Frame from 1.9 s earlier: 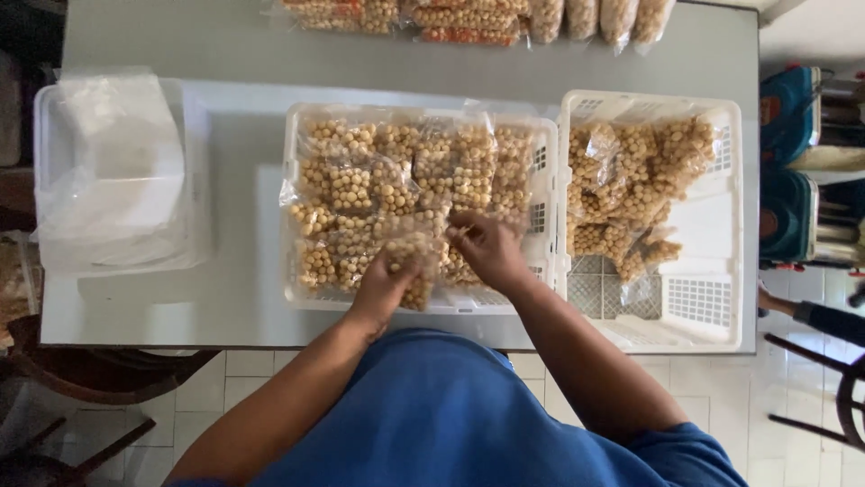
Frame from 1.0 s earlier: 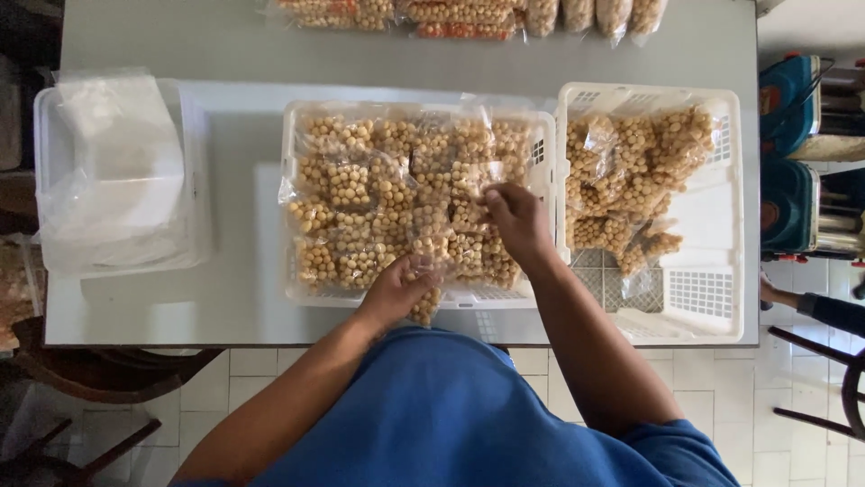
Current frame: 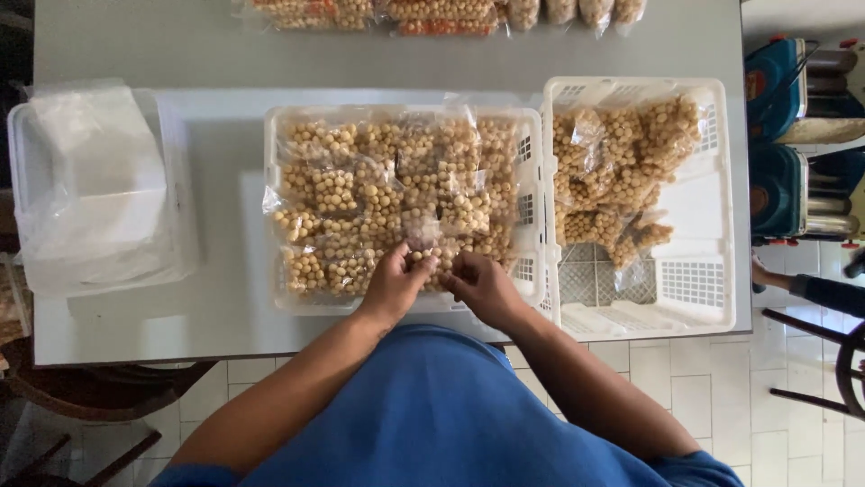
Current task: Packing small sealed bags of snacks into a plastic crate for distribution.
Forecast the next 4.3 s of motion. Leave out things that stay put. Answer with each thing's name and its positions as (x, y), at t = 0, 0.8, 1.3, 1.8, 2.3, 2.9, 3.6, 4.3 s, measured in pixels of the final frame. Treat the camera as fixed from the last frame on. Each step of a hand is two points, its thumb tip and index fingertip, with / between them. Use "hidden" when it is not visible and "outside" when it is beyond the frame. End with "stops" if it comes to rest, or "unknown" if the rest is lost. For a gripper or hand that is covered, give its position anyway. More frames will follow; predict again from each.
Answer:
small clear bag of snack balls: (432, 262) (446, 256) (456, 252) stops
small clear bag of snack balls: (623, 253) (623, 253) (623, 253) (623, 253) (623, 253) (624, 238) (492, 269) (523, 127)
small clear bag of snack balls: (654, 235) (654, 235) (654, 235) (654, 235) (650, 226) (642, 227) (430, 262) (392, 265)
left hand: (436, 260)/(429, 252) (449, 264)/(451, 251) (436, 262)/(433, 245) (460, 279)/(469, 247) (444, 278)/(447, 250) (438, 275)/(442, 261) (427, 262)/(421, 246) (381, 270)/(377, 264)
right hand: (439, 277)/(449, 278) (435, 280)/(449, 280) (467, 262)/(473, 250) (565, 245)/(566, 228) (607, 274)/(650, 224) (613, 254)/(631, 238) (515, 266)/(471, 237) (529, 138)/(528, 112)

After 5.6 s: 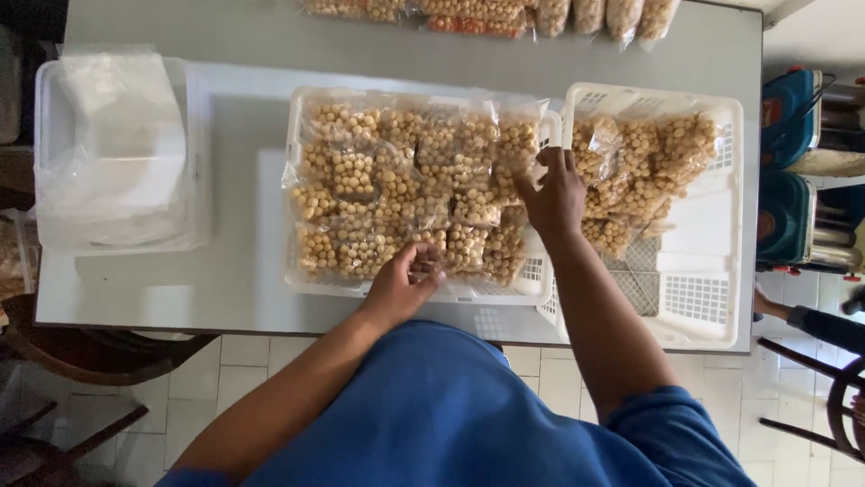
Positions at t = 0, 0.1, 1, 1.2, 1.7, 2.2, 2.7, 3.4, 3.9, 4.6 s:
small clear bag of snack balls: (607, 238) (607, 238) (604, 235) (607, 235) (602, 230) (617, 239) (567, 284) (516, 242) (517, 229) (522, 227)
small clear bag of snack balls: hidden hidden (582, 238) (582, 238) (583, 236) (596, 241) (541, 264) (427, 273) (431, 262) (510, 265)
left hand: (441, 278)/(437, 257) (442, 278)/(437, 256) (439, 274)/(438, 260) (440, 276)/(439, 262) (440, 278)/(440, 264) (438, 278)/(439, 264) (484, 289)/(478, 260) (424, 278)/(421, 271) (428, 274)/(424, 269) (475, 286)/(469, 261)
right hand: (517, 179)/(538, 159) (519, 183)/(542, 163) (594, 227)/(625, 231) (591, 231)/(633, 232) (589, 230)/(612, 240) (615, 239)/(624, 245) (571, 271)/(574, 266) (528, 244)/(526, 227) (518, 231)/(515, 219) (523, 270)/(520, 255)

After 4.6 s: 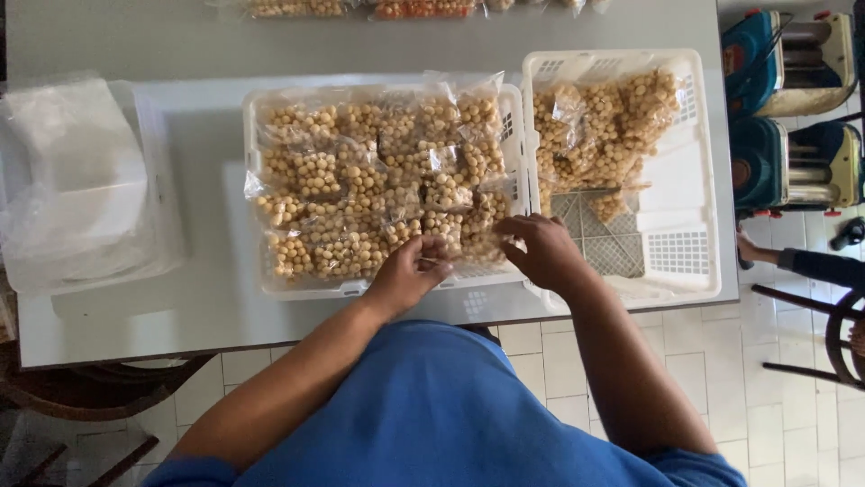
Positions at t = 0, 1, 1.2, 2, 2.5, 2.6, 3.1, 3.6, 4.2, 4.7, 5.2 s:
small clear bag of snack balls: (608, 206) (602, 205) (592, 191) (554, 200) (562, 228) (563, 229) (485, 215) (300, 145) (285, 126) (293, 123) (279, 127)
small clear bag of snack balls: hidden hidden hidden (548, 188) (559, 209) (560, 210) (506, 203) (432, 212) (329, 121) (331, 119) (319, 124)
left hand: (451, 267)/(443, 242) (424, 265)/(422, 253) (423, 262)/(421, 250) (405, 259)/(406, 251) (415, 257)/(416, 247) (419, 258)/(421, 248) (451, 268)/(434, 231) (320, 166)/(308, 171) (286, 135)/(265, 129) (348, 166)/(344, 124) (361, 183)/(341, 135)
right hand: (498, 244)/(493, 230) (604, 213)/(608, 204) (598, 185)/(603, 190) (533, 190)/(557, 193) (570, 210)/(578, 213) (573, 211)/(582, 214) (514, 194)/(518, 180) (428, 209)/(439, 208) (343, 120)/(342, 98) (408, 148)/(396, 126) (544, 214)/(561, 188)

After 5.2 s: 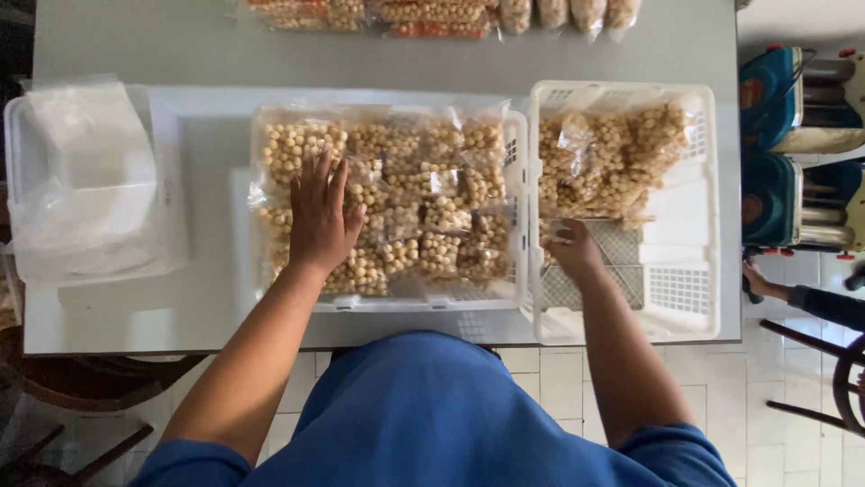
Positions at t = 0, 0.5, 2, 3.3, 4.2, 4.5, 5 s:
small clear bag of snack balls: hidden (544, 245) (382, 210) (358, 142) stops
small clear bag of snack balls: hidden hidden (321, 237) (352, 203) (396, 157) stops
left hand: (362, 206)/(345, 158) (383, 239)/(362, 196) (328, 243)/(326, 223) (336, 228)/(324, 196) (365, 236)/(362, 210) (396, 233)/(396, 207) (418, 239)/(413, 215)
right hand: (546, 243)/(565, 219) (530, 252)/(535, 232) (388, 219)/(390, 231) (376, 206)/(370, 183) (508, 158)/(508, 145) (659, 161)/(691, 162) (623, 137)/(687, 104)

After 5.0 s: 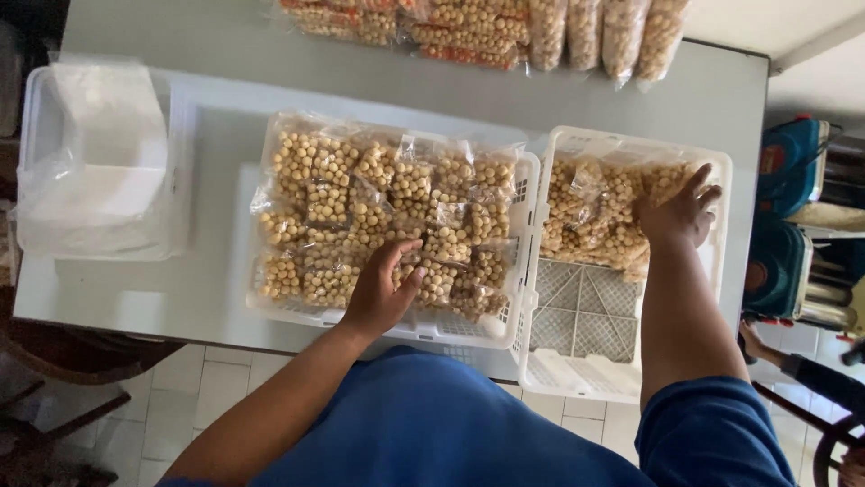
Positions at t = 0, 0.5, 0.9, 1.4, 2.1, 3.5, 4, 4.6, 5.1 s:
small clear bag of snack balls: (676, 183) (676, 177) (698, 189) (655, 204) (332, 242) (293, 191) stops
small clear bag of snack balls: hidden hidden (680, 189) (624, 226) (407, 241) (329, 200) stops
left hand: (422, 269)/(420, 243) (430, 271)/(428, 247) (427, 272)/(427, 248) (429, 288)/(432, 262) (352, 257)/(337, 233) (311, 202)/(322, 192) (308, 219)/(316, 207) (311, 232)/(323, 211) (258, 226)/(262, 201)
right hand: (642, 191)/(711, 169) (653, 183)/(693, 176) (703, 210)/(722, 194) (643, 208)/(665, 206) (421, 267)/(423, 239) (631, 236)/(616, 259) (634, 234)/(623, 250) (627, 227)/(617, 245) (632, 239)/(622, 255)

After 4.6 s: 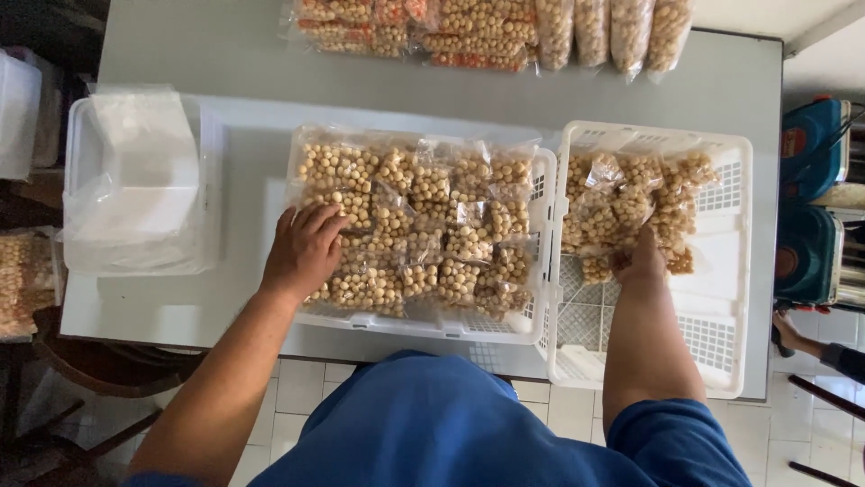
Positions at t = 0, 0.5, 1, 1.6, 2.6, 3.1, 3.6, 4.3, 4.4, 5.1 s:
small clear bag of snack balls: (631, 241) (633, 241) (638, 270) (456, 261) (273, 285) (303, 280) (290, 268) (287, 243) (298, 248) (337, 251)
small clear bag of snack balls: hidden hidden (650, 269) (483, 276) (363, 243) (359, 240) (349, 241) (335, 214) (337, 206) (337, 206)
left hand: (338, 240)/(348, 220) (290, 237)/(293, 213) (340, 252)/(349, 234) (452, 311)/(452, 282) (285, 291)/(278, 279) (319, 281)/(317, 279) (302, 268)/(303, 273) (278, 254)/(283, 246) (282, 252)/(282, 240) (327, 256)/(336, 234)
right hand: (648, 221)/(639, 240) (655, 232)/(645, 249) (664, 267)/(658, 274) (501, 258)/(494, 260) (371, 260)/(357, 247) (341, 284)/(346, 269) (346, 251)/(362, 222) (332, 241)/(332, 227) (315, 258)/(313, 247) (369, 277)/(353, 258)

